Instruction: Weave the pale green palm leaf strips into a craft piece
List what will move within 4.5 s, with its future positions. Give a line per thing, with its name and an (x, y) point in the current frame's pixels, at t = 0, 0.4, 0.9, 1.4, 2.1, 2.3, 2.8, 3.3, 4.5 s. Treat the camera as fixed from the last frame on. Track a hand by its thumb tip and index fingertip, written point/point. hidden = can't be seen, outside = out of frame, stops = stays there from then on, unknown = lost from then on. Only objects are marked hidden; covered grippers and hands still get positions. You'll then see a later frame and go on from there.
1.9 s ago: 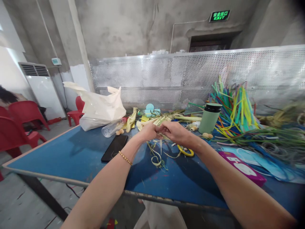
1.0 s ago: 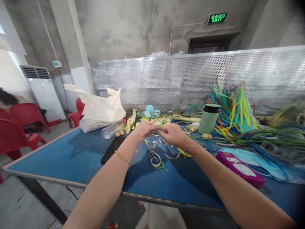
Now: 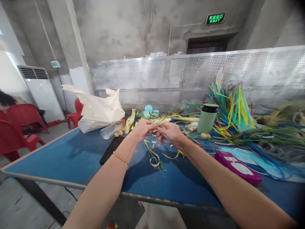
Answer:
pale green woven palm leaf strips: (157, 128) (156, 127) (159, 124) (160, 122) (160, 123) (160, 122) (160, 121) (159, 123) (164, 128)
left hand: (161, 126)/(154, 129) (161, 127)/(155, 130) (161, 129)/(162, 125) (161, 124)/(160, 125) (159, 125)/(158, 126) (159, 123)/(159, 124) (156, 124)/(155, 125) (157, 125)/(155, 127) (166, 129)/(162, 135)
right hand: (154, 129)/(157, 131) (154, 126)/(158, 129) (157, 124)/(161, 128) (158, 121)/(162, 126) (159, 122)/(161, 126) (160, 120)/(163, 126) (161, 119)/(165, 124) (159, 121)/(163, 125) (162, 126)/(166, 127)

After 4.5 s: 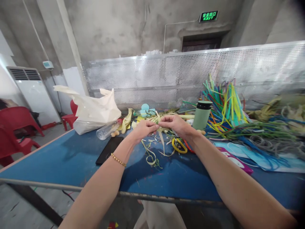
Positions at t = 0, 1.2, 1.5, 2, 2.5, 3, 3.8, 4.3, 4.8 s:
left hand: (161, 127)/(157, 133) (158, 124)/(152, 129) (158, 125)/(153, 129) (157, 123)/(152, 128) (159, 127)/(155, 130) (159, 128)/(157, 129) (160, 127)/(156, 131) (161, 129)/(157, 133) (160, 128)/(158, 128)

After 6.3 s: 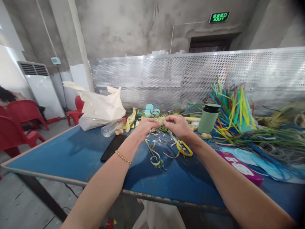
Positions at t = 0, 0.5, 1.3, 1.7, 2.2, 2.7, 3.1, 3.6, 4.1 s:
right hand: (163, 123)/(163, 125) (162, 124)/(162, 127) (162, 121)/(163, 124) (163, 123)/(163, 125) (163, 124)/(165, 127) (166, 119)/(166, 121) (163, 125)/(166, 131) stops

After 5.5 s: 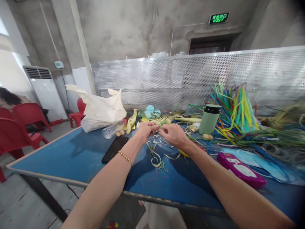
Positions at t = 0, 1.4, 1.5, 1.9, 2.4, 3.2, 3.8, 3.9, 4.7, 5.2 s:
pale green woven palm leaf strips: (159, 128) (165, 131) (165, 131) (165, 130) (161, 131) (160, 131) (160, 130) (161, 129) (162, 127) (162, 127)
left hand: (164, 126)/(156, 130) (168, 133)/(167, 134) (168, 133)/(167, 135) (169, 134)/(168, 135) (163, 132)/(161, 129) (162, 130)/(159, 132) (161, 127)/(160, 128) (161, 128)/(161, 127) (160, 127)/(161, 128) (159, 127)/(160, 129)
right hand: (161, 130)/(164, 137) (163, 126)/(166, 128) (163, 126)/(166, 128) (163, 124)/(166, 127) (162, 130)/(163, 133) (164, 130)/(167, 133) (163, 128)/(165, 131) (163, 129)/(164, 129) (161, 126)/(162, 127) (164, 127)/(162, 127)

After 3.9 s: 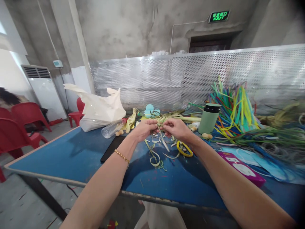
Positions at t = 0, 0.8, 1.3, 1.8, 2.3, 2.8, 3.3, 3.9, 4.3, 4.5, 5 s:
pale green woven palm leaf strips: (160, 128) (162, 126) (162, 126) (161, 126) (161, 127) (161, 128) (162, 127) (163, 126) (161, 124) (162, 122) (159, 125)
left hand: (160, 127)/(160, 126) (159, 126)/(160, 127) (158, 126)/(159, 128) (156, 126)/(159, 128) (156, 127)/(157, 129) (158, 128)/(159, 129) (158, 128)/(159, 130) (159, 127)/(161, 126) (162, 123)/(157, 130) (158, 121)/(155, 127) (161, 124)/(158, 128)
right hand: (162, 128)/(163, 129) (160, 126)/(161, 126) (163, 126)/(162, 126) (162, 125)/(162, 124) (161, 125)/(162, 124) (162, 128)/(161, 129) (164, 128)/(161, 127) (164, 126)/(163, 124) (159, 124)/(162, 122) (166, 119)/(167, 121) (162, 126)/(161, 129)

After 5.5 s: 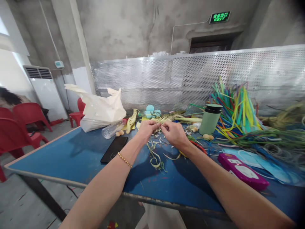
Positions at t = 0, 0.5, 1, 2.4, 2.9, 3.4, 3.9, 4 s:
right hand: (162, 127)/(162, 131) (161, 127)/(163, 132) (163, 125)/(160, 127) (160, 126)/(161, 129) (160, 124)/(161, 128) (160, 121)/(162, 126) stops

